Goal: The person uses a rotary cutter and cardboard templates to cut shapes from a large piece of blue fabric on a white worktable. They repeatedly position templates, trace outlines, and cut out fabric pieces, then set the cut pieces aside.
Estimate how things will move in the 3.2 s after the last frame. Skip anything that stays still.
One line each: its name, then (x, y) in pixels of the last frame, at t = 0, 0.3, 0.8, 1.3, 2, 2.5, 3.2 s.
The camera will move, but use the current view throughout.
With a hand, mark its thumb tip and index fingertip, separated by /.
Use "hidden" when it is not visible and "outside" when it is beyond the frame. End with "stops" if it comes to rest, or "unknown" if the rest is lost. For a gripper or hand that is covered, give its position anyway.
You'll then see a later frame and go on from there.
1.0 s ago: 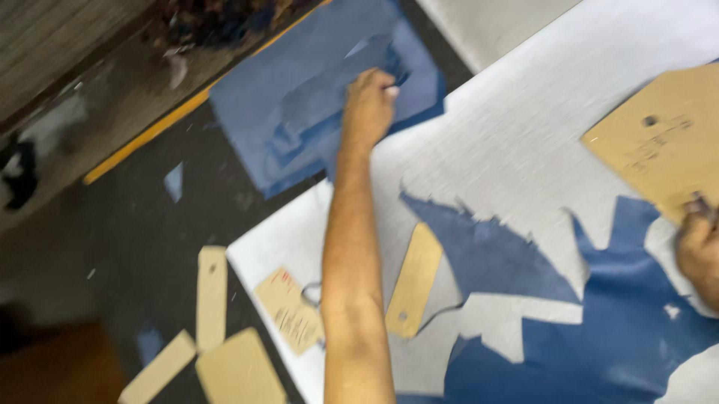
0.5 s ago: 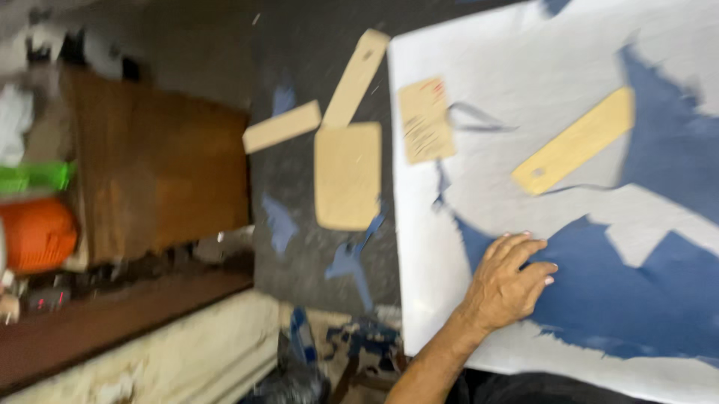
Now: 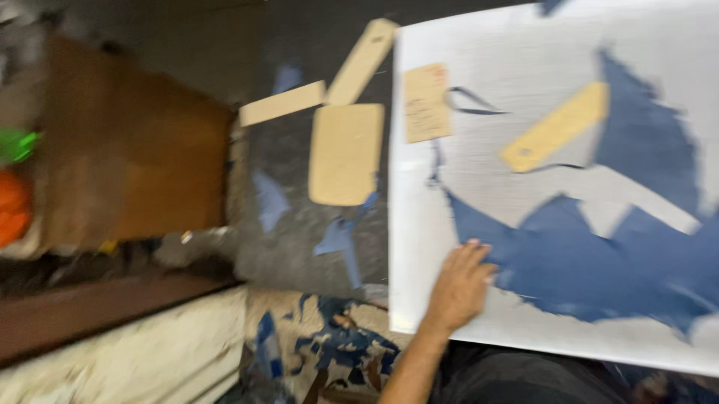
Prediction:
large pointed cardboard template: outside outside (694, 54) (595, 89) (591, 65) stops
crumpled blue fabric scrap: hidden hidden outside outside outside (675, 77) hidden
left hand: (486, 276)/(491, 266) (457, 234)/(460, 222) (471, 219)/(460, 192) (441, 179)/(423, 158) unknown

